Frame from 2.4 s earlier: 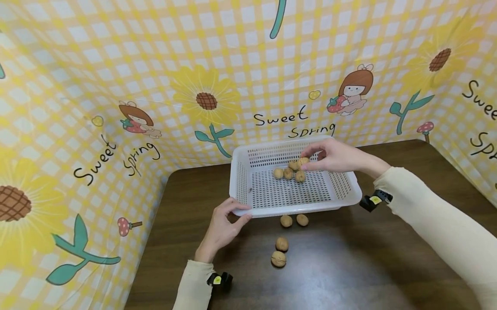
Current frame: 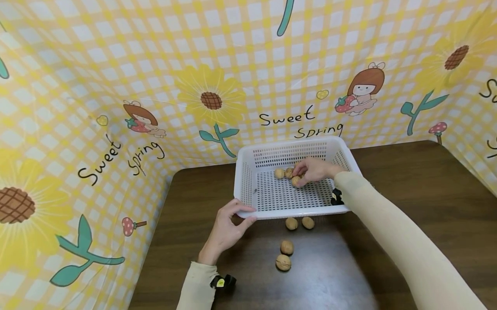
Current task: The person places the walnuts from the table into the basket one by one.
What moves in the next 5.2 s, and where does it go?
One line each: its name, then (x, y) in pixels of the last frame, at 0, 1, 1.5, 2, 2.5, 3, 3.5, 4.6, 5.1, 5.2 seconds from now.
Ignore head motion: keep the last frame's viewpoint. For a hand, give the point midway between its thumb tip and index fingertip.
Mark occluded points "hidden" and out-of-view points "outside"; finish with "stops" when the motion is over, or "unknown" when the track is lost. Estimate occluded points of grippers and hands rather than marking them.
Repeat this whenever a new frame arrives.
walnut: (283, 263) (283, 263) (283, 263) (283, 263) (283, 263) (288, 264) (289, 265) (282, 252) (279, 227) (278, 220)
right hand: (286, 181) (285, 178) (279, 178) (277, 207) (271, 256) (273, 267) (278, 265) (270, 254) (269, 228) (269, 220)

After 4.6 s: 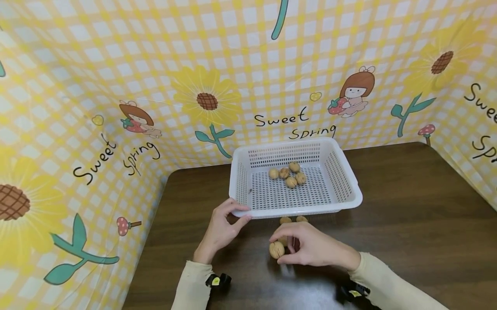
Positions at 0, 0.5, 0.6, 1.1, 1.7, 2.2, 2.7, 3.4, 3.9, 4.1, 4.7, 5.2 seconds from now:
walnut: (276, 250) (273, 225) (273, 218) (274, 164) (280, 149) (277, 164) (279, 178) (281, 182) stops
right hand: (265, 251) (264, 226) (263, 218) (265, 165) (271, 146) (267, 163) (268, 180) (271, 183) (268, 171) (270, 168) (289, 218) (280, 234)

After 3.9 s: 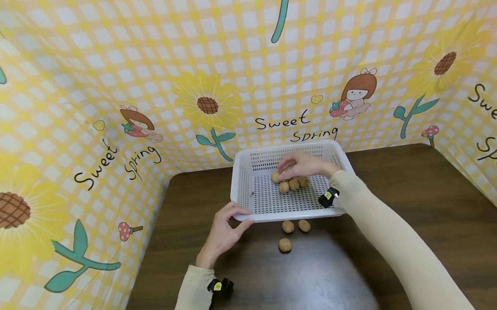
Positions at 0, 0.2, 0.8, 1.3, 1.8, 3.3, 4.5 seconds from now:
walnut: (285, 245) (285, 245) (285, 245) (285, 245) (285, 246) (285, 238) (288, 199)
right hand: (269, 174) (271, 172) (291, 222) (282, 238) (274, 246) (273, 240) (277, 199)

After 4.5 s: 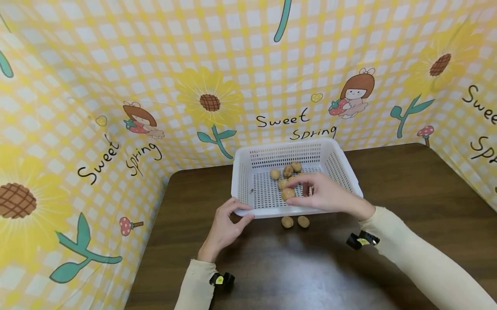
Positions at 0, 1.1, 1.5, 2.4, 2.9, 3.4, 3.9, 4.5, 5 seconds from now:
walnut: (288, 195) (294, 161) (294, 171) stops
right hand: (277, 195) (283, 159) (285, 168) (285, 165) (282, 156) (289, 207) (292, 227) (295, 228) (294, 231)

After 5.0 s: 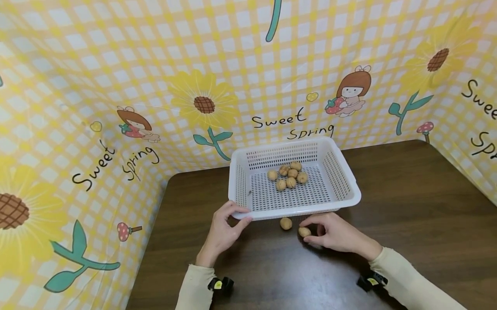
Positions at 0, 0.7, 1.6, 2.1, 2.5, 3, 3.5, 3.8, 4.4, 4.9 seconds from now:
walnut: (304, 232) (304, 235) (303, 214) (299, 185) (294, 158) (290, 139) (282, 157) (282, 167) stops
right hand: (292, 233) (290, 237) (290, 214) (287, 186) (283, 158) (279, 139) (272, 159) (272, 166) (271, 164) (272, 170)

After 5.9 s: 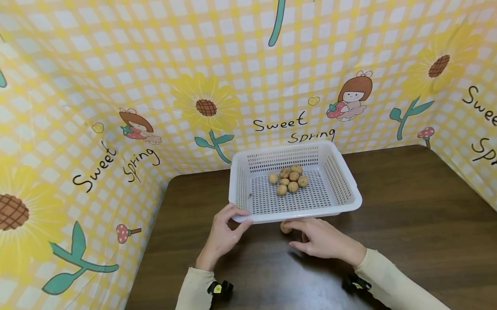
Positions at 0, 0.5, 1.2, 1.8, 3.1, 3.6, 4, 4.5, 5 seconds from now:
walnut: (286, 227) (292, 243) (291, 237) (285, 218) (291, 143) (299, 159) (303, 169) stops
right hand: (277, 235) (281, 244) (280, 240) (274, 219) (282, 141) (289, 157) (294, 167) (295, 172) (294, 168)

